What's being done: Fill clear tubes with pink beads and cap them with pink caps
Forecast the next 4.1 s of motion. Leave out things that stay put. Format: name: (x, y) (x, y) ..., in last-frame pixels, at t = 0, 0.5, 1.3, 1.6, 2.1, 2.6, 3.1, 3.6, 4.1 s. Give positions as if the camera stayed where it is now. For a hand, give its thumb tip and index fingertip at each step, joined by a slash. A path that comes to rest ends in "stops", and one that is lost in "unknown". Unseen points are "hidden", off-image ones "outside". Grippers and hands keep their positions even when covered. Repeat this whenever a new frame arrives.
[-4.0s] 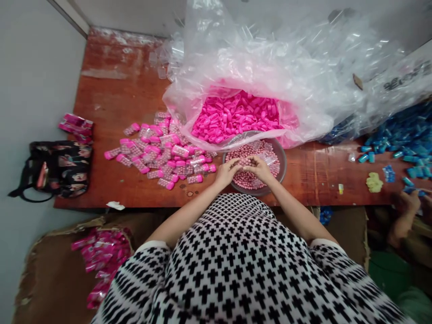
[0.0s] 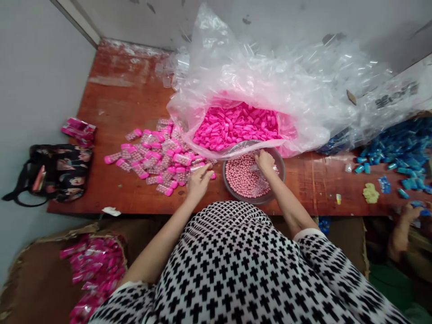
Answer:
clear plastic tube: (256, 166) (241, 171) (243, 170) (241, 171) (231, 165) (227, 158) (236, 156) (238, 163) (236, 167)
pink cap: hidden hidden hidden hidden hidden hidden (249, 143) (245, 159) (243, 166)
left hand: (212, 171)/(212, 164) (228, 173)/(230, 168) (241, 171)/(243, 168) (240, 173)/(243, 171) (235, 166)/(238, 163) (232, 159)/(233, 155) (238, 159)/(239, 154) (240, 167)/(243, 163) (239, 170)/(242, 169)
right hand: (257, 156)/(259, 154) (241, 173)/(238, 173) (244, 175)/(241, 167) (243, 178)/(241, 174) (251, 139)/(250, 136) (253, 121)/(252, 122) (251, 145)/(248, 140) (246, 167)/(245, 166) (243, 170)/(236, 157)

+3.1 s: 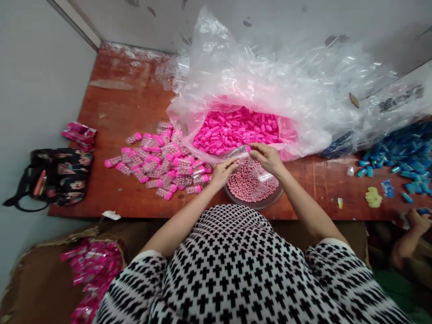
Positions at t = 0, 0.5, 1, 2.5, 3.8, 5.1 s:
clear plastic tube: (236, 162) (238, 169) (236, 173) hidden hidden hidden
pink cap: (249, 148) (244, 165) (243, 172) hidden hidden hidden
clear plastic tube: hidden hidden hidden (250, 171) (240, 169) (242, 171)
left hand: (238, 165)/(239, 159) (240, 174)/(243, 169) (239, 177)/(241, 175) (218, 174)/(219, 169) (233, 173)/(235, 167) (239, 177)/(241, 171)
right hand: (251, 151)/(248, 145) (245, 173)/(245, 172) (242, 177)/(235, 164) (247, 165)/(249, 163) (242, 170)/(240, 167) (247, 171)/(244, 166)

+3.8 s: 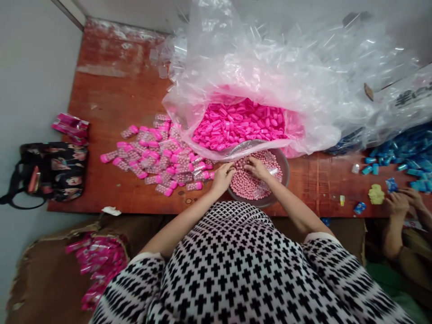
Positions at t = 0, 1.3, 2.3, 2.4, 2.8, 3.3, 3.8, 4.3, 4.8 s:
clear plastic tube: (242, 167) (244, 170) (234, 162) (235, 160) (238, 166) (240, 172) (241, 178) (228, 175) hidden
pink cap: hidden hidden (262, 128) (265, 126) (245, 163) (248, 169) (250, 178) (236, 172) hidden
left hand: (235, 171)/(237, 164) (241, 176)/(243, 169) (238, 161)/(241, 155) (239, 161)/(241, 155) (243, 168)/(245, 162) (247, 173)/(248, 168) (245, 179)/(247, 174) (232, 174)/(235, 169) (195, 159)/(193, 151)
right hand: (244, 167)/(242, 164) (250, 170)/(247, 164) (260, 129)/(259, 127) (262, 129)/(260, 126) (247, 167)/(244, 163) (249, 174)/(246, 172) (254, 177)/(248, 175) (238, 171)/(231, 171) (236, 119)/(236, 109)

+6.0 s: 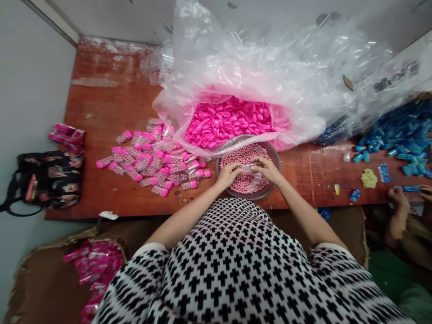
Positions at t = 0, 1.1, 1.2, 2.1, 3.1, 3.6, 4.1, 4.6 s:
clear plastic tube: (246, 168) (234, 166) (238, 164) (229, 167) (231, 151) (238, 170) (237, 161) (234, 168)
pink cap: hidden hidden hidden hidden (241, 151) (249, 176) (244, 157) (240, 166)
left hand: (242, 170)/(244, 167) (232, 169)/(232, 161) (235, 166)/(236, 161) (232, 167)/(234, 162) (232, 152)/(233, 148) (237, 168)/(242, 163) (238, 165)/(241, 160) (238, 169)/(241, 166)
right hand: (252, 168)/(253, 164) (237, 168)/(236, 164) (239, 169)/(237, 164) (258, 137)/(256, 136) (245, 152)/(247, 149) (244, 168)/(238, 166) (245, 162)/(247, 154) (238, 170)/(238, 168)

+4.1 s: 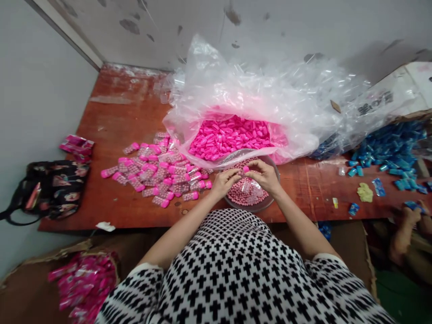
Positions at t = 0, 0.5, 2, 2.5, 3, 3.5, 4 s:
pink cap: (246, 169) (242, 178) hidden hidden hidden hidden hidden
clear plastic tube: hidden hidden (264, 170) (254, 168) (247, 173) (234, 178) (241, 178)
left hand: (240, 176)/(242, 172) (240, 181)/(243, 178) (188, 171)/(185, 161) (242, 179)/(242, 174) (241, 177)/(243, 174) (232, 178)/(233, 171) (239, 180)/(240, 174)
right hand: (246, 173)/(248, 166) (240, 181)/(240, 180) (262, 167)/(262, 166) (251, 167)/(253, 166) (250, 173)/(248, 172) (238, 179)/(236, 176) (243, 181)/(239, 176)

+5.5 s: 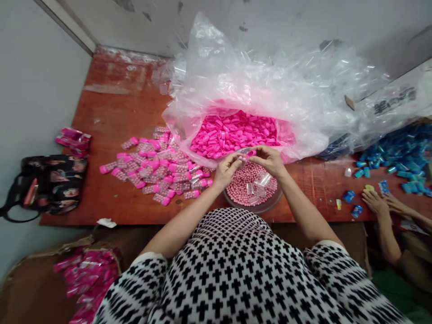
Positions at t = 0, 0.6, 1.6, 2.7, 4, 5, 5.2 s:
clear plastic tube: (241, 158) (236, 171) (239, 176) (170, 162) (169, 157) hidden hidden
pink cap: (251, 154) (243, 169) (247, 175) (178, 161) (177, 155) hidden hidden
clear plastic tube: hidden hidden hidden (251, 188) (265, 180) (255, 168) (239, 177)
left hand: (241, 161)/(244, 156) (241, 174)/(243, 167) (242, 177)/(244, 172) (182, 166)/(181, 160) (186, 163)/(176, 151) (251, 194)/(254, 181) (236, 186)/(238, 179)
right hand: (249, 159)/(249, 152) (244, 174)/(240, 169) (260, 168)/(248, 169) (250, 182)/(252, 181) (268, 178)/(263, 171) (257, 170)/(255, 169) (245, 174)/(241, 176)

